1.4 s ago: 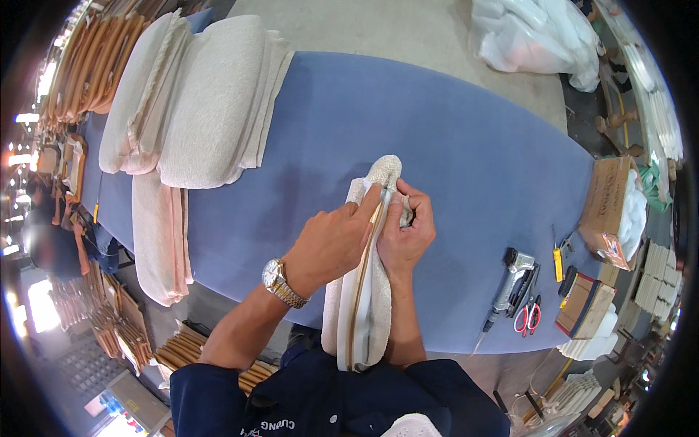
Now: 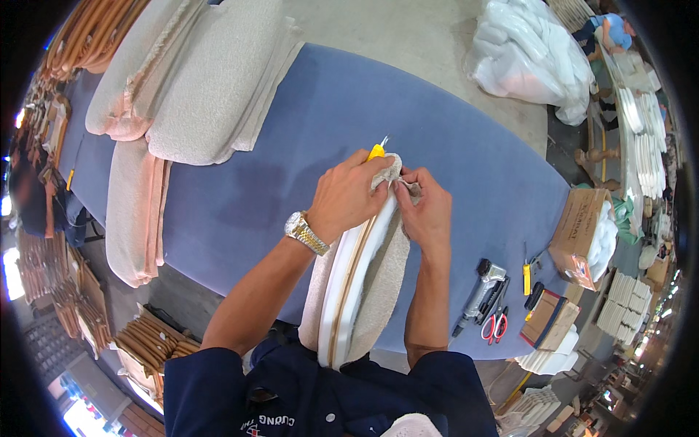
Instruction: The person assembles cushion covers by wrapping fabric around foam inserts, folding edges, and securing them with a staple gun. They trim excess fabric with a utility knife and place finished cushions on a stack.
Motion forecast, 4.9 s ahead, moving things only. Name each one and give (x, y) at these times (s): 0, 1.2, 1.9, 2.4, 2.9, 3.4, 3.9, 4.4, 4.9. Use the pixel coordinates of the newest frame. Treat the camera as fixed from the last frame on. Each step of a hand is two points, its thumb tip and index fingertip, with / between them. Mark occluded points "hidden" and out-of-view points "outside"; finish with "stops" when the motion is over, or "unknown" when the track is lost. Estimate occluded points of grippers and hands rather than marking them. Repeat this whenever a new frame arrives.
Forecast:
beige fabric-covered cushion: (355, 262) (337, 254) (348, 257) (361, 260) (362, 253) (363, 261) (369, 255) (373, 286) (396, 280)
yellow utility knife: (375, 156) (347, 158) (355, 169) (363, 170) (361, 177) (341, 177) (241, 220) (207, 244) (207, 244)
left hand: (383, 185)/(389, 160) (353, 166)/(357, 144) (370, 171)/(367, 151) (375, 176)/(376, 166) (372, 171)/(366, 174) (351, 164)/(355, 162) (255, 223)/(253, 203) (333, 324)/(324, 289) (341, 328)/(332, 303)
right hand: (398, 183)/(405, 177) (372, 166)/(377, 144) (395, 171)/(398, 169) (389, 196)/(391, 185) (380, 207)/(380, 186) (375, 219)/(406, 190) (371, 269)/(397, 223) (415, 285)/(374, 262) (347, 320)/(353, 322)

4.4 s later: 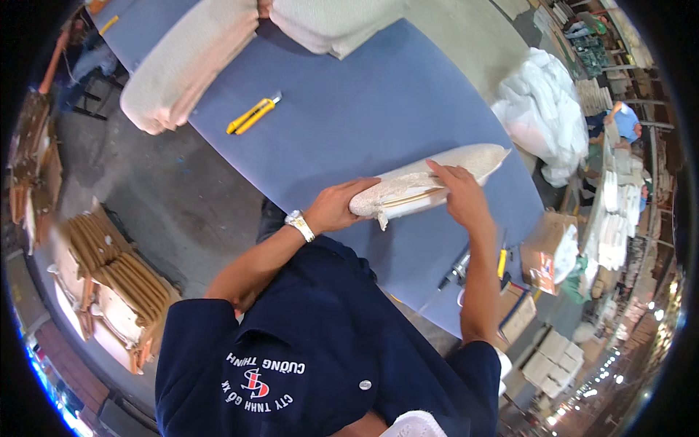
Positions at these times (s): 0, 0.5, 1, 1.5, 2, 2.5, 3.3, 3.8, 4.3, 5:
beige fabric-covered cushion: (426, 184) (447, 182) (435, 181) (427, 173) (428, 169) (423, 175) (428, 179) (427, 170) (425, 171) (430, 196)
left hand: (371, 217)/(379, 177) (373, 226)/(383, 191) (364, 221)/(385, 193) (350, 208)/(358, 186) (340, 206)/(355, 186) (350, 203)/(358, 188) (349, 217)/(360, 187) (349, 208)/(356, 173) (371, 197)/(371, 172) (477, 169)/(480, 148)
right hand: (455, 196)/(434, 163) (401, 203)/(392, 218) (393, 204)/(385, 228) (377, 195)/(366, 211) (364, 199)/(360, 201) (365, 208)/(362, 206) (363, 215)/(358, 214) (479, 176)/(479, 176) (471, 155)/(468, 152) (484, 176)/(482, 164)

